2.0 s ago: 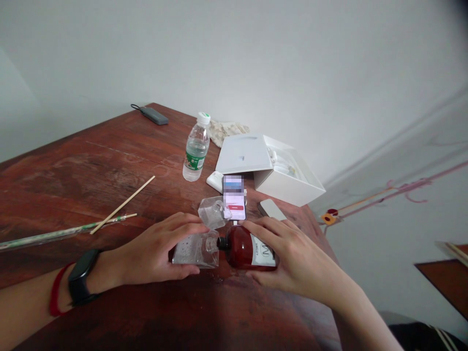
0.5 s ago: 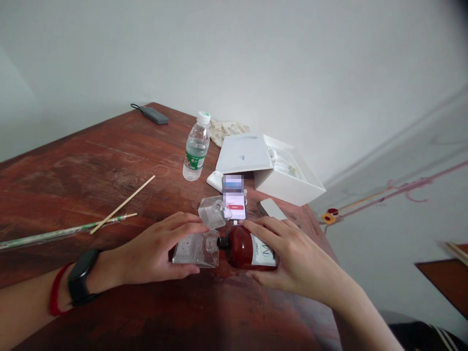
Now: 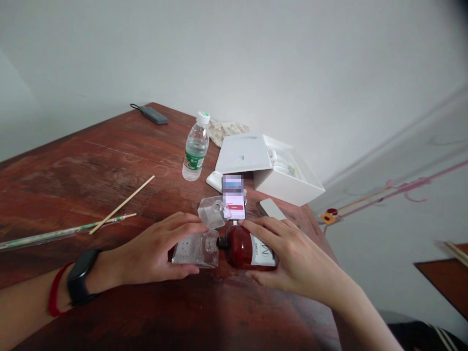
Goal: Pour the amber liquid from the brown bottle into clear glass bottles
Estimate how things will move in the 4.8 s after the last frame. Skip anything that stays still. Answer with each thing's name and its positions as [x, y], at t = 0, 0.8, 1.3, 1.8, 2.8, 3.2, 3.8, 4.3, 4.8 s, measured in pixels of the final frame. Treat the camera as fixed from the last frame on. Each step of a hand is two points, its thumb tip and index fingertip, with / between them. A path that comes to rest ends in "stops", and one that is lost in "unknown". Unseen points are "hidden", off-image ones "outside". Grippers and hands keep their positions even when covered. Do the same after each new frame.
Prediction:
brown bottle with white label: [249, 248] [248, 247] [248, 248] [248, 247] [240, 252] [238, 255] [242, 243] [238, 240] [240, 237]
left hand: [196, 267]/[209, 233] [197, 269]/[209, 233] [195, 267]/[208, 233] [195, 268]/[209, 233] [193, 267]/[206, 235] [189, 262]/[206, 231] [190, 261]/[199, 230] stops
right hand: [253, 266]/[238, 226] [253, 266]/[238, 226] [252, 267]/[238, 227] [249, 268]/[237, 227] [237, 279]/[231, 228] [236, 288]/[232, 235] [232, 274]/[240, 226] [229, 268]/[237, 222] [230, 266]/[239, 218]

